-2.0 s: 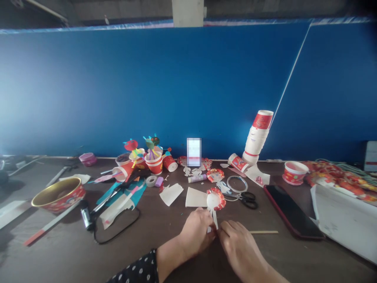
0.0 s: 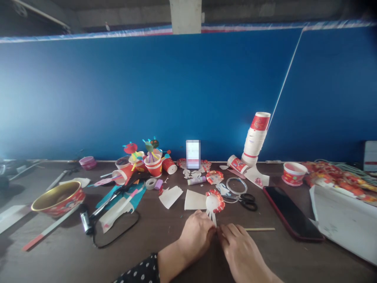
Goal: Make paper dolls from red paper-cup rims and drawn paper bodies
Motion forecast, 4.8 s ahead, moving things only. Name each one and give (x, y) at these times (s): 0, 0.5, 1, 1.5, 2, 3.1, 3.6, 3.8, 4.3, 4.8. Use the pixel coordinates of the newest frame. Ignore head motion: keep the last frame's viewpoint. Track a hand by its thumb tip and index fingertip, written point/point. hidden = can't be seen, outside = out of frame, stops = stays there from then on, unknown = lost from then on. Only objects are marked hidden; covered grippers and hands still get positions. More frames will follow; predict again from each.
thin wooden stick: (252, 230) (252, 226) (250, 224) (249, 223) (249, 219) (247, 217) (249, 219) (249, 218) (250, 218) (259, 218)
left hand: (213, 227)/(213, 235) (213, 229)/(214, 231) (213, 224)/(213, 230) (213, 223)/(211, 230) (213, 221)/(211, 228) (212, 221)/(213, 226) (211, 222)/(214, 220) (211, 221)/(214, 219) (213, 223)/(217, 217) (210, 219)/(215, 220)
right hand: (225, 242)/(217, 237) (223, 233)/(216, 231) (227, 234)/(215, 225) (226, 235)/(216, 228) (225, 228)/(215, 220) (225, 227)/(215, 217) (227, 229)/(215, 218) (226, 229)/(214, 218) (227, 227)/(214, 215) (226, 216)/(216, 213)

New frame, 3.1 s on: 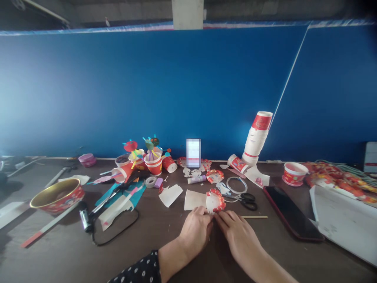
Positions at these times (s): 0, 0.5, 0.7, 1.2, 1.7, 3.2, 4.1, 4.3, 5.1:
cut paper cup with red curls and white strips: (211, 203) (212, 203) (212, 202) (211, 203) (211, 201) (212, 199) (208, 198) stops
thin wooden stick: (247, 217) (249, 218) (249, 218) (250, 218) (259, 218) (244, 217) (243, 222) stops
left hand: (212, 220)/(212, 225) (211, 221)/(214, 219) (211, 220)/(214, 218) (212, 222)/(217, 216) (210, 217)/(215, 219) (213, 209)/(213, 215) (220, 233)/(215, 233) (223, 229)/(223, 218) (214, 229)/(214, 231)
right hand: (225, 226)/(215, 216) (227, 228)/(215, 217) (226, 228)/(214, 217) (226, 226)/(214, 214) (226, 215)/(216, 212) (236, 214)/(233, 221) (234, 219)/(232, 227) stops

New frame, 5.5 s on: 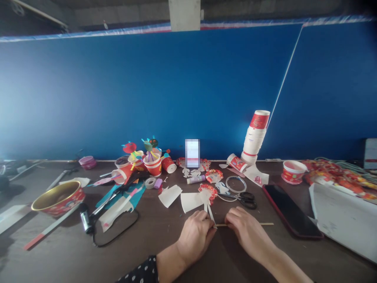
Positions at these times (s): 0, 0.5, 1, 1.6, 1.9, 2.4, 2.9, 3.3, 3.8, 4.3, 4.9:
thin wooden stick: (243, 224) (253, 222) (252, 223) (249, 219) (249, 218) (250, 221) (245, 220) (245, 220) (245, 217) (244, 215) (241, 214)
left hand: (214, 229)/(213, 230) (211, 226)/(211, 232) (209, 226)/(213, 230) (211, 227)/(210, 234) (209, 226)/(210, 232) (209, 224)/(211, 232) (210, 224)/(209, 234) (209, 227)/(210, 231) (209, 220)/(210, 228) stops
right hand: (232, 221)/(231, 230) (220, 225)/(220, 233) (220, 224)/(218, 230) (220, 224)/(220, 236) (217, 224)/(218, 233) (221, 223)/(220, 234) (222, 230)/(217, 237) (220, 229)/(216, 235) (219, 229)/(213, 227) (221, 227)/(211, 218) (218, 231)/(212, 224)

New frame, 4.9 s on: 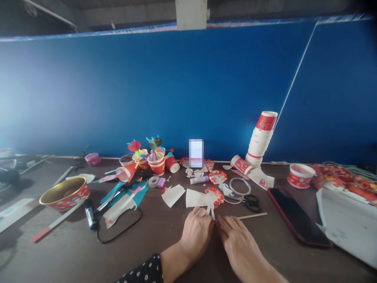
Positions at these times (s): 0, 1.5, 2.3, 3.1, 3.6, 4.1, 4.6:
left hand: (212, 219)/(210, 228) (212, 219)/(214, 223) (211, 222)/(213, 223) (212, 221)/(216, 219) (212, 210)/(212, 217) (214, 214)/(213, 218) (216, 213)/(214, 216)
right hand: (221, 234)/(214, 226) (221, 228)/(212, 219) (222, 226)/(213, 215) (221, 224)/(213, 212) (223, 224)/(214, 213) (227, 226)/(216, 217) (226, 226)/(216, 217)

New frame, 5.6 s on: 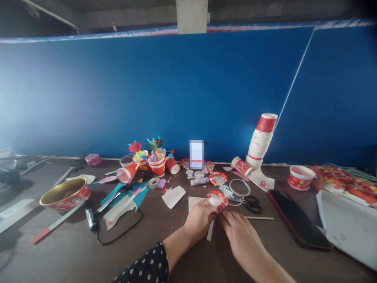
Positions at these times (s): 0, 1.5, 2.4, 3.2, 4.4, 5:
thin wooden stick: (250, 218) (262, 216) (240, 208) (235, 206) (254, 212) (256, 213)
right hand: (229, 225)/(218, 216) (231, 211)/(227, 216) (229, 211)/(223, 207) (220, 207)/(217, 211) (221, 209)/(217, 208) (221, 208)/(221, 214)

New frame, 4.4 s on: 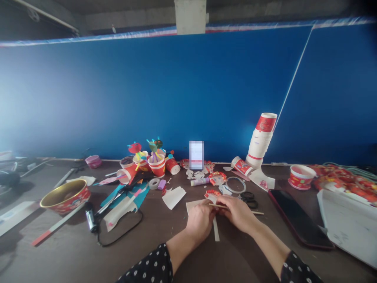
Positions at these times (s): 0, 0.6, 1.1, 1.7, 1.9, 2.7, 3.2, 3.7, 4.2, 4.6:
thin wooden stick: (254, 212) (257, 213) (257, 213) (258, 218) (258, 218) (236, 207) (243, 224) (259, 224) (257, 229) (254, 229)
left hand: (214, 210)/(216, 213) (213, 211)/(215, 214) (213, 210)/(214, 215) (213, 209)/(216, 212) (213, 208)/(216, 212) (218, 219)/(218, 218) (218, 232)/(216, 234) (217, 230)/(214, 232) (213, 227)/(214, 231) (212, 228)/(214, 231)
right hand: (221, 209)/(217, 209) (221, 208)/(221, 214) (219, 208)/(223, 215) (219, 207)/(218, 213) (219, 207)/(215, 211) (234, 199)/(230, 194) (226, 221)/(223, 225) (225, 226)/(220, 232) stops

